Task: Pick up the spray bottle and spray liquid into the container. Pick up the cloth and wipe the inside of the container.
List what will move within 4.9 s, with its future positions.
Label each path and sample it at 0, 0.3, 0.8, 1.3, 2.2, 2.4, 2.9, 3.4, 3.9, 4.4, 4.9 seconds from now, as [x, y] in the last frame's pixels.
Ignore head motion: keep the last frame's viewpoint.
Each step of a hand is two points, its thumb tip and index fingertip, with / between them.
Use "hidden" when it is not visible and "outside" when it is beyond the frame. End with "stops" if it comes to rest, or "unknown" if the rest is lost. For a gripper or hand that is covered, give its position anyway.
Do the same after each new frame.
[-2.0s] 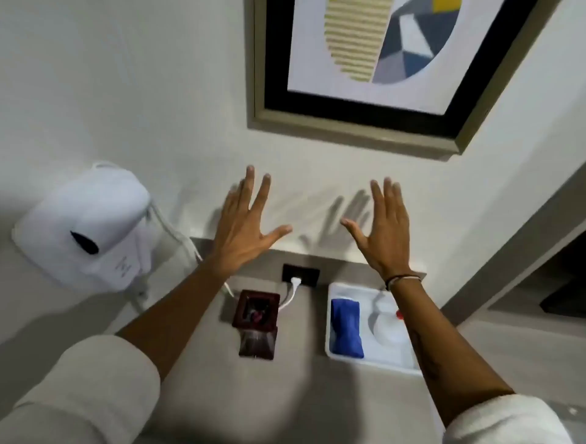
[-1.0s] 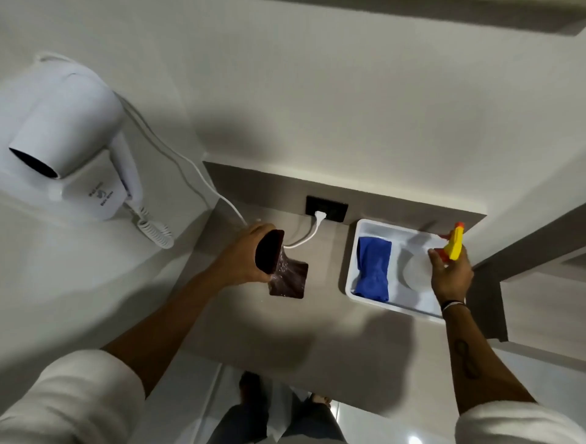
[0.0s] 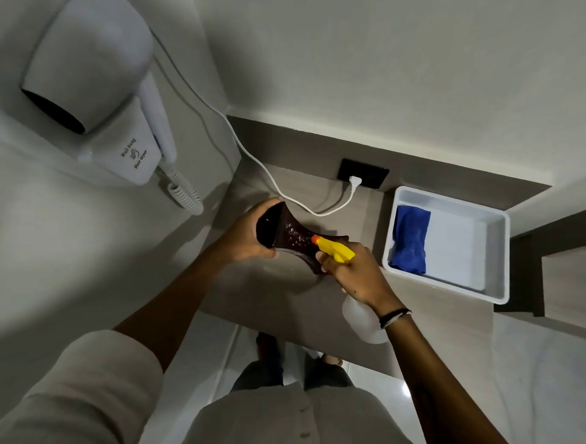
dark red vase: [299, 238] [299, 239] [298, 239] [294, 238] [290, 249] [292, 250] [289, 264] [293, 261] [321, 257] [330, 242] [334, 237]
spray bottle with yellow nozzle: [355, 295] [360, 294] [362, 301] [355, 290] [353, 299] [353, 302] [362, 316] [357, 315] [482, 256] [485, 248] [485, 249]
left hand: [278, 258]/[281, 203] [284, 258]/[279, 207] [288, 238]/[278, 208] [275, 267]/[268, 209] [278, 284]/[274, 217] [270, 277]/[274, 222] [281, 242]/[268, 225] [279, 289]/[277, 227] [303, 259]/[326, 222] [313, 262]/[341, 210] [340, 264]/[335, 204]
right hand: [318, 252]/[314, 239] [325, 248]/[325, 243] [322, 260]/[319, 250] [315, 249]/[316, 251] [308, 261]/[305, 252] [311, 263]/[310, 249] [322, 272]/[329, 280] [313, 273]/[315, 272] [489, 221]/[504, 210] [489, 230]/[515, 222] [401, 239]/[414, 213]

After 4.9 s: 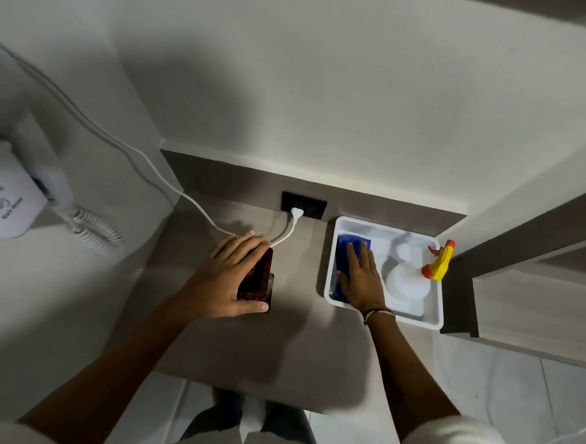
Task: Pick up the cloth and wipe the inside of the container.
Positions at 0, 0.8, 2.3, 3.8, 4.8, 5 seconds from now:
dark red vase: [257, 277] [218, 287] [221, 289] [239, 295] [232, 294] [229, 292]
blue cloth: [349, 264] [340, 296] [294, 316] [282, 296] [292, 310] [260, 309]
left hand: [270, 303]/[266, 240] [197, 312]/[198, 253] [195, 300]/[192, 256] [219, 321]/[219, 267] [208, 333]/[209, 259] [207, 316]/[210, 260]
right hand: [340, 269]/[352, 243] [348, 303]/[358, 271] [300, 325]/[305, 284] [284, 334]/[283, 285] [291, 315]/[308, 282] [262, 321]/[279, 277]

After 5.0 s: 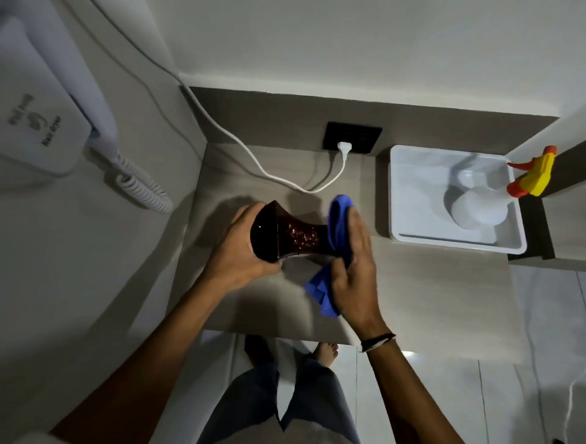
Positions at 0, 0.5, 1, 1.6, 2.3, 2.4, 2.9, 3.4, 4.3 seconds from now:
dark red vase: [299, 237] [320, 240] [312, 238] [312, 230] [322, 221] [311, 222] [314, 223] [308, 219] [345, 219]
blue cloth: [334, 253] [291, 239] [307, 235] [362, 256] [302, 220] [342, 217] [344, 214] [377, 249] [414, 192]
left hand: [281, 265]/[270, 205] [290, 263]/[284, 205] [284, 268]/[271, 207] [292, 224]/[259, 185] [297, 251]/[282, 211] [295, 253]/[279, 201] [298, 255]/[283, 198] [290, 240]/[280, 177] [355, 252]/[335, 181]
right hand: [341, 264]/[355, 214] [297, 279]/[298, 221] [327, 278]/[316, 227] [368, 260]/[367, 225] [325, 265]/[315, 209] [348, 261]/[349, 208] [353, 258]/[352, 206] [391, 268]/[390, 225] [422, 197]/[425, 169]

